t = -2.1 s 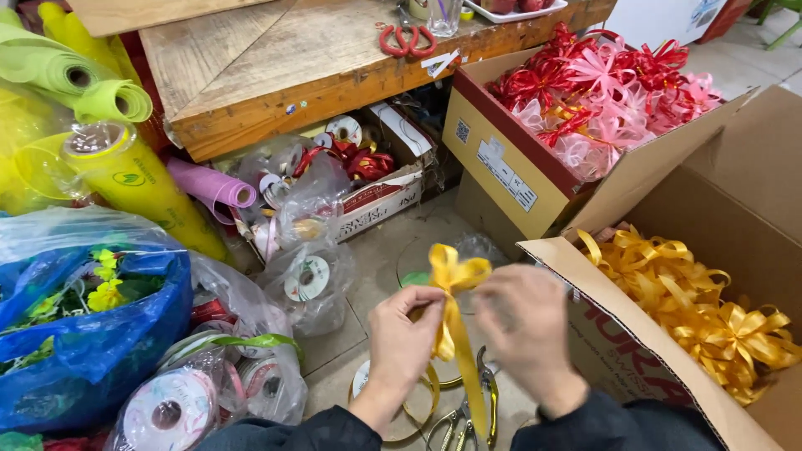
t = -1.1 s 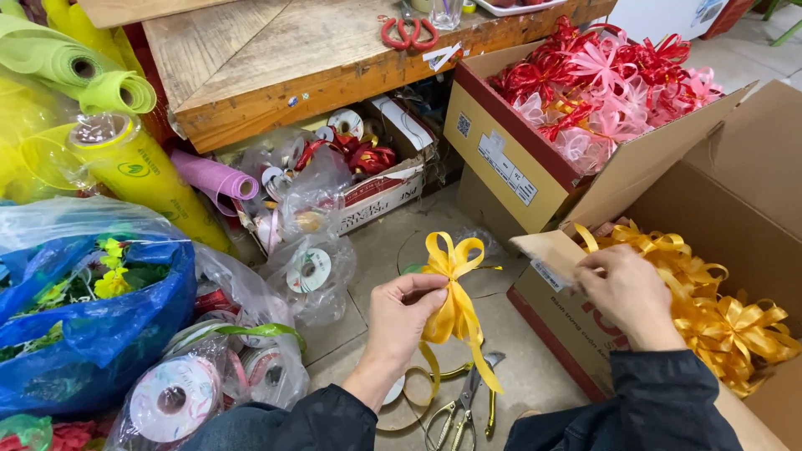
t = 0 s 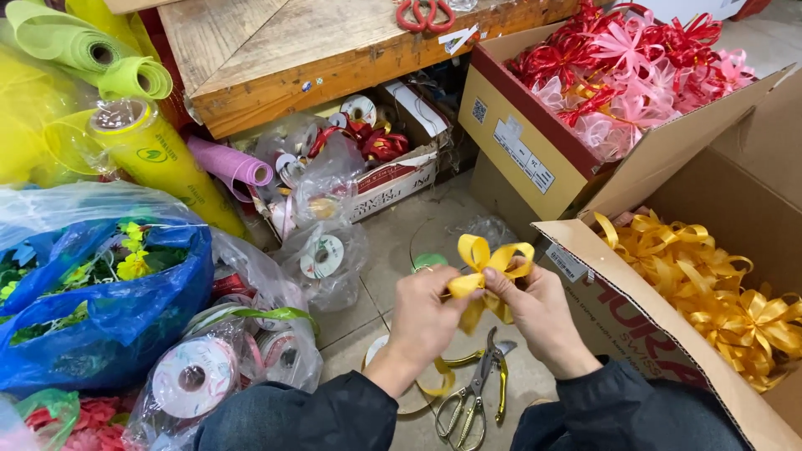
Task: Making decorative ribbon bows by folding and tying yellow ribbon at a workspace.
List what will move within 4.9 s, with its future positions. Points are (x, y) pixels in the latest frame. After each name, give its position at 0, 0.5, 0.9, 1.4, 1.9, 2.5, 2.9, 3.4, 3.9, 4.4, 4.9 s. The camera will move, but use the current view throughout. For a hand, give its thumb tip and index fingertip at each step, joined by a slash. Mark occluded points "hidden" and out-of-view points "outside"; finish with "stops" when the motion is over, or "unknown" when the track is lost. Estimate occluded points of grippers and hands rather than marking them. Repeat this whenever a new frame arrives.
yellow ribbon bow: (489, 278) (478, 289) (476, 286) (476, 294) (473, 287) (480, 279) (478, 279) (478, 281) (472, 278) (381, 257) (356, 248)
left hand: (478, 295)/(468, 297) (475, 286)/(465, 275) (466, 273)/(459, 258) (478, 306)/(467, 281) (483, 287)/(467, 276) (484, 285)/(467, 279) (482, 291)/(461, 275) (465, 296)/(454, 272) (416, 286)/(416, 272) (370, 274)/(379, 241) (362, 266)/(364, 222)
right hand: (483, 270)/(487, 276) (487, 267)/(486, 273) (479, 273)/(482, 272) (473, 275)/(477, 276) (466, 281)/(469, 272) (486, 265)/(485, 262) (477, 267)/(477, 264) (481, 276)/(483, 263) (506, 260)/(513, 249) (453, 416)/(470, 418) (453, 384)/(457, 397)

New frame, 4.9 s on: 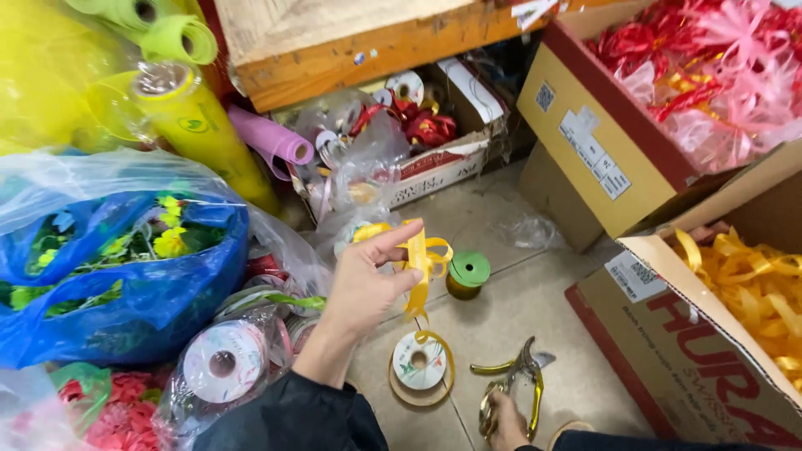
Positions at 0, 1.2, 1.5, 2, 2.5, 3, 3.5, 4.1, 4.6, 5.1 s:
yellow ribbon bow: (411, 253) (448, 251) (463, 251) (456, 253) (419, 222) (448, 236) (431, 240) (436, 238) (436, 242) (427, 261)
gold-handled scissors: (494, 401) (520, 371) (525, 366) (523, 371) (521, 367) (504, 360) (506, 352) (503, 350) (517, 357) (499, 399)
left hand: (416, 275)/(422, 223) (474, 312)/(483, 232) (471, 314)/(479, 226) (467, 313)/(480, 227) (455, 286)/(440, 199) (473, 298)/(442, 211) (480, 305)/(447, 217) (483, 311)/(452, 222) (463, 282)/(428, 212) (412, 242)/(417, 226)
right hand: (487, 394)/(490, 407) (533, 405)/(498, 398) (561, 406)/(486, 378) (537, 403)/(503, 410) (567, 417)/(487, 398) (541, 387)/(463, 381) (534, 376)/(460, 372) (517, 366)/(477, 385) (527, 379)/(480, 396) (480, 402)/(505, 417)

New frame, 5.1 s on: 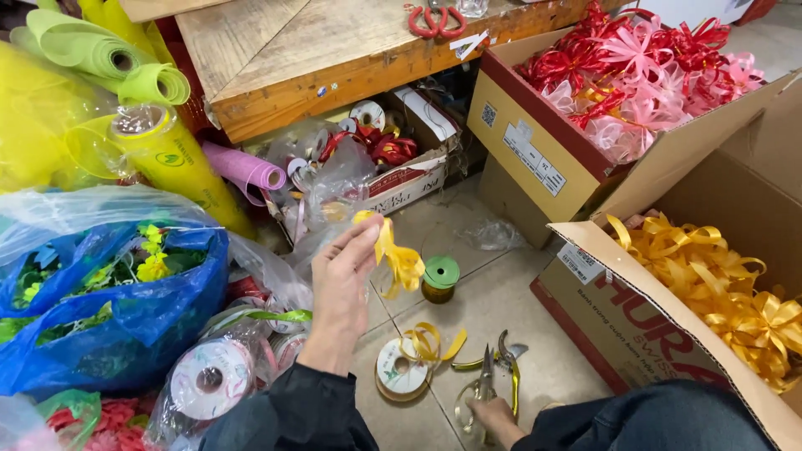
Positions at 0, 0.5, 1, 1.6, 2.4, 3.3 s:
yellow ribbon bow: (396, 257) (425, 271) (766, 219) (793, 275) (793, 275) hidden
left hand: (377, 231)/(381, 219) (367, 226)/(389, 231) (386, 233)/(396, 238) (418, 258)/(419, 265) (433, 268)/(432, 272) (443, 267)/(442, 266)
right hand: (463, 394)/(488, 407) (460, 270)/(456, 258) outside outside outside outside

